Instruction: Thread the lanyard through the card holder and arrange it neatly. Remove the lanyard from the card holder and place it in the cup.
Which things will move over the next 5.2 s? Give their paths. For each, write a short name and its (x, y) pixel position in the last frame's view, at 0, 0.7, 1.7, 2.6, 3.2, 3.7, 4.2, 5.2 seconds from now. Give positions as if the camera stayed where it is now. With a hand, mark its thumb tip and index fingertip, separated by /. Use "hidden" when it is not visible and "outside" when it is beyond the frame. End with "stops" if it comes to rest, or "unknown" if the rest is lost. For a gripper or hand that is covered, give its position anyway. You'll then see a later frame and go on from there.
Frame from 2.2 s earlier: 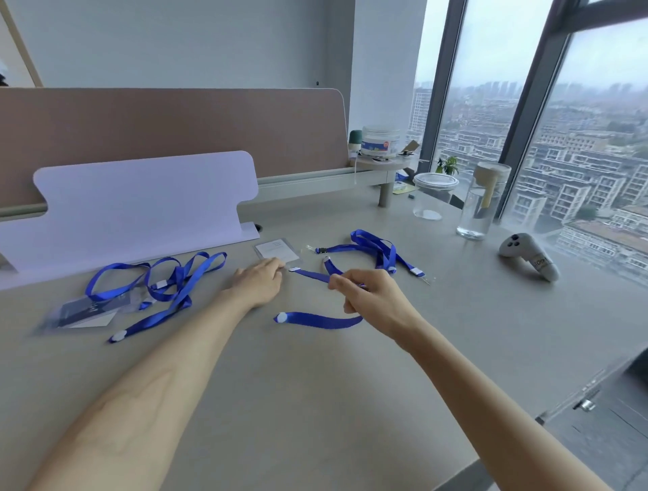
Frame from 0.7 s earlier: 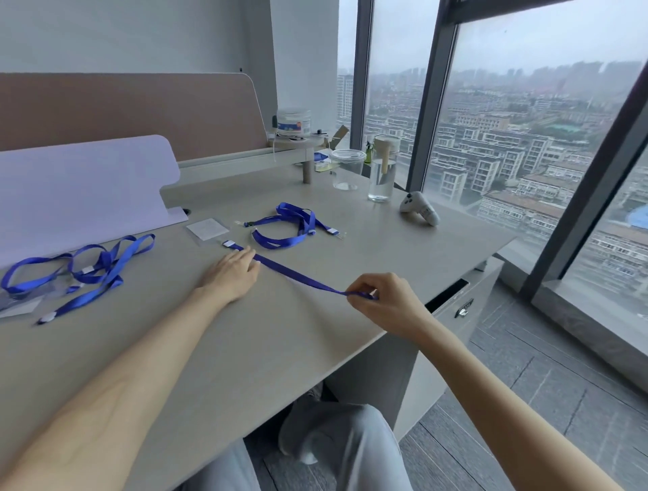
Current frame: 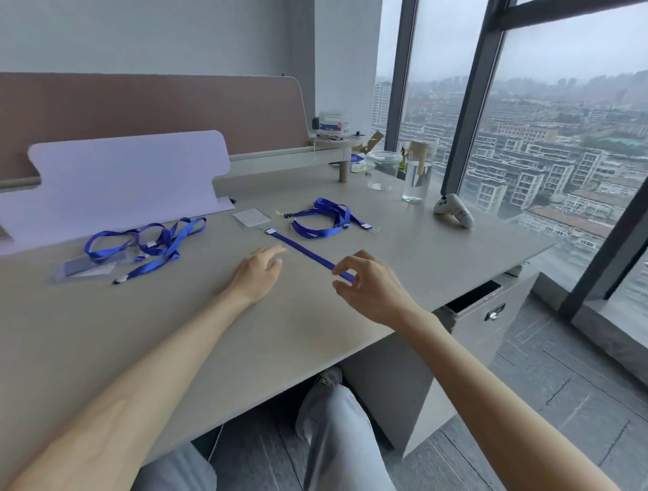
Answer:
blue lanyard: (170, 248) (170, 248) (125, 250) (145, 255) (161, 255) (162, 254) (154, 258) (152, 262)
card holder with dark blue card: (86, 264) (86, 264) (66, 296) (45, 301) (49, 319) (46, 313) (38, 323) (19, 332)
left hand: (276, 258)/(284, 246) (89, 288)/(102, 270) (80, 295)/(32, 289) (54, 320)/(23, 269) (61, 329)/(39, 295) (53, 331)/(47, 287) (66, 294)/(65, 284) (67, 308)/(37, 321)
right hand: (333, 280)/(331, 271) (166, 283)/(158, 258) (106, 303)/(87, 289) (93, 300)/(87, 298) (92, 289)/(90, 285) (90, 289)/(92, 289) (82, 294)/(81, 299) (79, 300)/(79, 309)

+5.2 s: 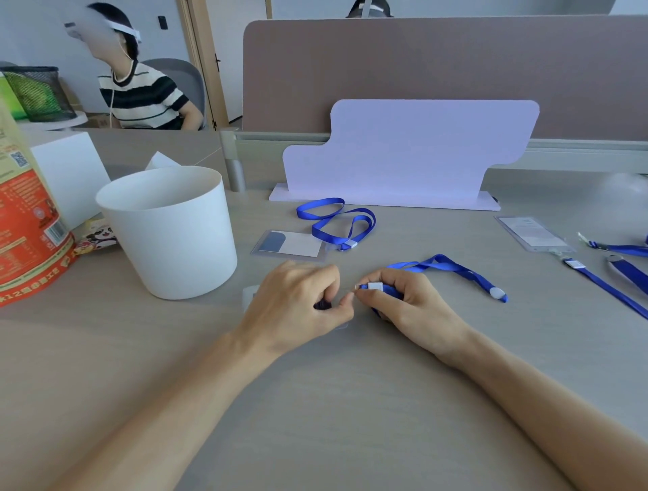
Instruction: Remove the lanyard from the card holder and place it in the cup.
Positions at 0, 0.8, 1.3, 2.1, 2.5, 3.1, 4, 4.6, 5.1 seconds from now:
blue lanyard: (437, 268) (411, 286) (410, 289) (389, 304) (363, 287) (363, 267) (317, 210) (140, 160) hidden
card holder with dark blue card: (304, 304) (295, 306) (305, 319) (294, 321) (281, 317) stops
left hand: (347, 294)/(321, 299) (335, 295)/(312, 307) (313, 288)/(286, 298) (327, 284)/(318, 274) (330, 315)/(364, 286) (315, 256)/(320, 258) (266, 194)/(281, 210) (132, 182)/(135, 162) (178, 163)/(204, 155)
right hand: (358, 289)/(355, 299) (351, 291)/(350, 303) (356, 296)/(352, 305) (390, 254)/(380, 266) (386, 250)/(384, 251) (416, 256)/(408, 252) (348, 198)/(340, 197) (169, 159)/(161, 161) (251, 152)/(243, 138)

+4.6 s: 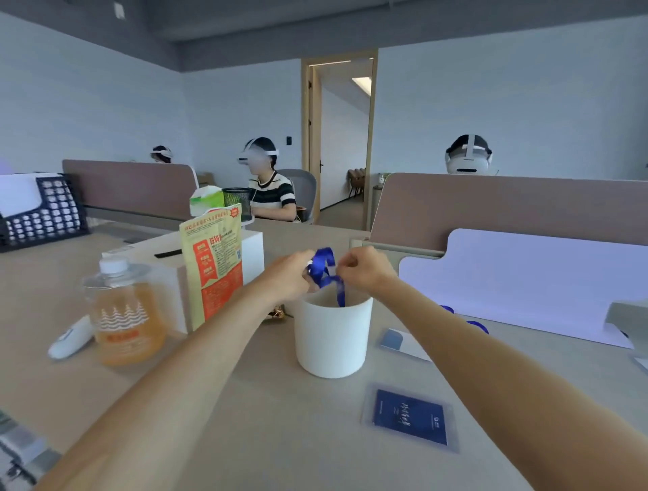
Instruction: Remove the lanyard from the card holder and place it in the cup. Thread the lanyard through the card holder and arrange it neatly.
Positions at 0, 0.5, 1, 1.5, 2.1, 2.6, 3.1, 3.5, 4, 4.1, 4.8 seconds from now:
blue lanyard with black buckle: outside outside outside outside outside outside outside (534, 351) (500, 345) (501, 350) (482, 378)
left hand: (320, 285)/(323, 270) (371, 284)/(387, 280) (597, 368)/(629, 369) outside outside outside outside (528, 288)/(535, 275) (440, 311)/(446, 305) (437, 335)/(447, 325) (451, 356)/(451, 359)
right hand: (342, 270)/(335, 270) (416, 280)/(408, 268) outside outside outside outside outside (573, 395)/(577, 362) (523, 362)/(528, 379) (531, 362)/(537, 376) (467, 367)/(480, 391)

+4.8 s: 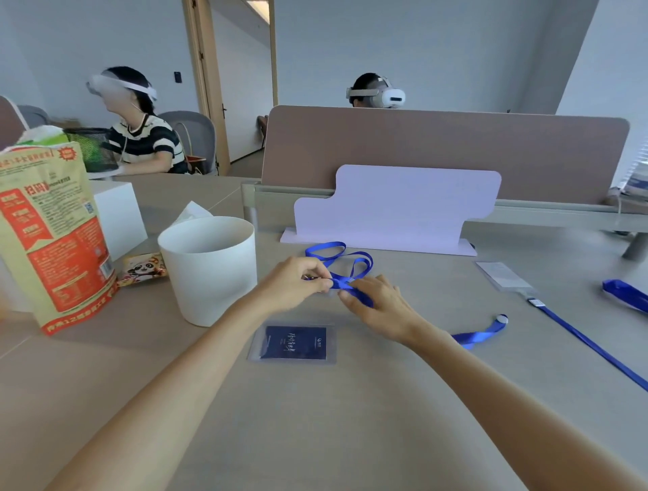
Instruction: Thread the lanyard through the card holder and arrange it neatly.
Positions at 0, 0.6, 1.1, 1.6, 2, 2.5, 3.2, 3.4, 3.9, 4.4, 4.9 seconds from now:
card holder with dark blue card: (294, 343) (294, 343) (294, 343) (304, 340) (299, 341) (293, 332) (289, 358) (292, 366) (316, 384) (307, 376) (307, 376)
blue lanyard with black buckle: (364, 299) (475, 348) (429, 335) (438, 328) (437, 325) (440, 325) (436, 321) stops
left hand: (329, 282)/(329, 286) (321, 301)/(318, 305) (309, 312)/(312, 306) (324, 350)/(319, 312) (322, 352)/(309, 317) (314, 309)/(311, 297) (320, 327)/(309, 322) (323, 334)/(323, 327) (338, 332)/(337, 341) (334, 323)/(329, 333) (325, 326)/(330, 335)
right hand: (343, 290)/(356, 309) (359, 293)/(363, 306) (324, 319)/(332, 324) (342, 296)/(335, 305) (345, 293)/(330, 303) (338, 302)/(339, 315) (333, 308)/(329, 322) (334, 315)/(333, 318) (332, 314)/(334, 311) (335, 309)/(333, 306) (329, 322)/(332, 316)

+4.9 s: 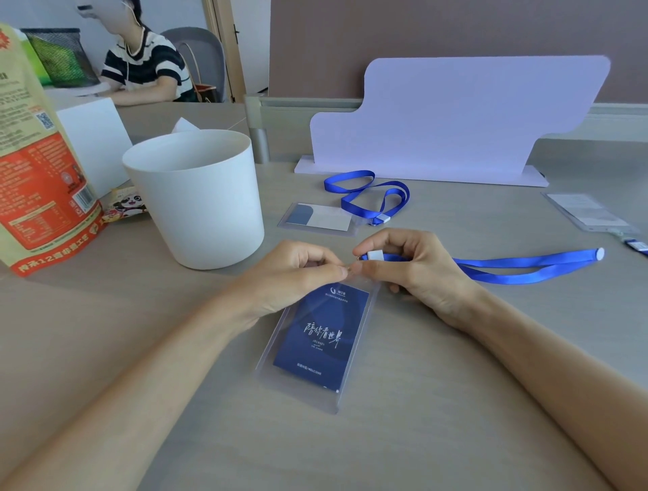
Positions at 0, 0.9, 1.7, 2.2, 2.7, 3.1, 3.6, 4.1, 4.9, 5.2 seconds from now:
card holder with dark blue card: (322, 335) (325, 305) (338, 249) (480, 210) (567, 164) (531, 205) (532, 215) stops
blue lanyard with black buckle: (508, 269) (513, 273) (564, 277) outside outside outside outside outside outside outside
left hand: (347, 272)/(353, 284) (350, 274)/(349, 253) (304, 218)/(296, 206) (469, 245)/(466, 252) (568, 191)/(559, 193) (528, 211)/(514, 211) (535, 233)/(544, 224) (550, 238)/(549, 225) (625, 293)/(617, 268) (631, 295)/(620, 269)
right hand: (351, 268)/(355, 259) (361, 249)/(410, 248) (364, 259)/(377, 281) (504, 271)/(490, 281) outside outside/(632, 265) outside/(641, 269) outside outside outside

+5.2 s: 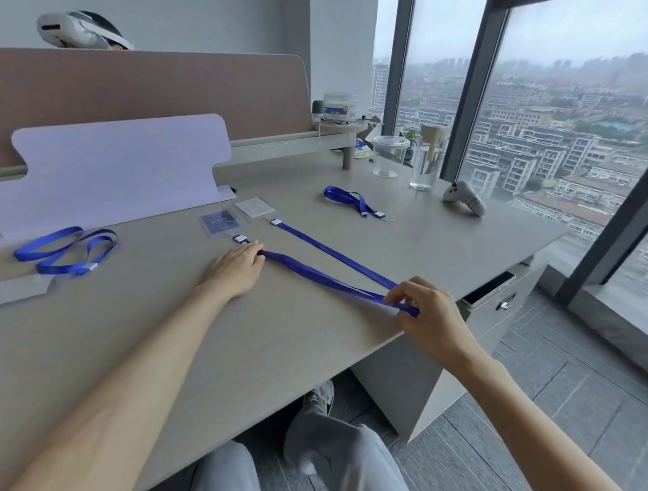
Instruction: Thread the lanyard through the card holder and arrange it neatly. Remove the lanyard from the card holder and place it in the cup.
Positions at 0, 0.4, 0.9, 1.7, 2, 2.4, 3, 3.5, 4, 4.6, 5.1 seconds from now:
blue lanyard with black buckle: (324, 278) (346, 280) (321, 281) (215, 267) stops
blue lanyard: (67, 250) (67, 250) (67, 250) (67, 250) (67, 250) (78, 260) (91, 269) (103, 271) stops
card holder with white and blue card: (23, 289) (23, 289) (23, 289) (23, 289) (23, 296) (39, 324) (11, 354) outside outside outside outside
left hand: (260, 253)/(260, 240) (261, 254)/(260, 241) (273, 261)/(273, 244) (46, 311)/(53, 289) (43, 298)/(39, 281) (57, 318)/(44, 285) (62, 333)/(61, 316) (41, 325)/(34, 325) (28, 323)/(31, 324) (27, 325)/(32, 326) (29, 329)/(33, 324)
right hand: (409, 316)/(386, 306) (420, 311)/(416, 311) (386, 288)/(375, 283) (143, 281)/(133, 277) (99, 290)/(89, 272) (79, 307)/(73, 300) (98, 312)/(55, 316) (54, 317)/(48, 325) (41, 315)/(45, 331) (42, 313)/(55, 333) (44, 308)/(52, 325)

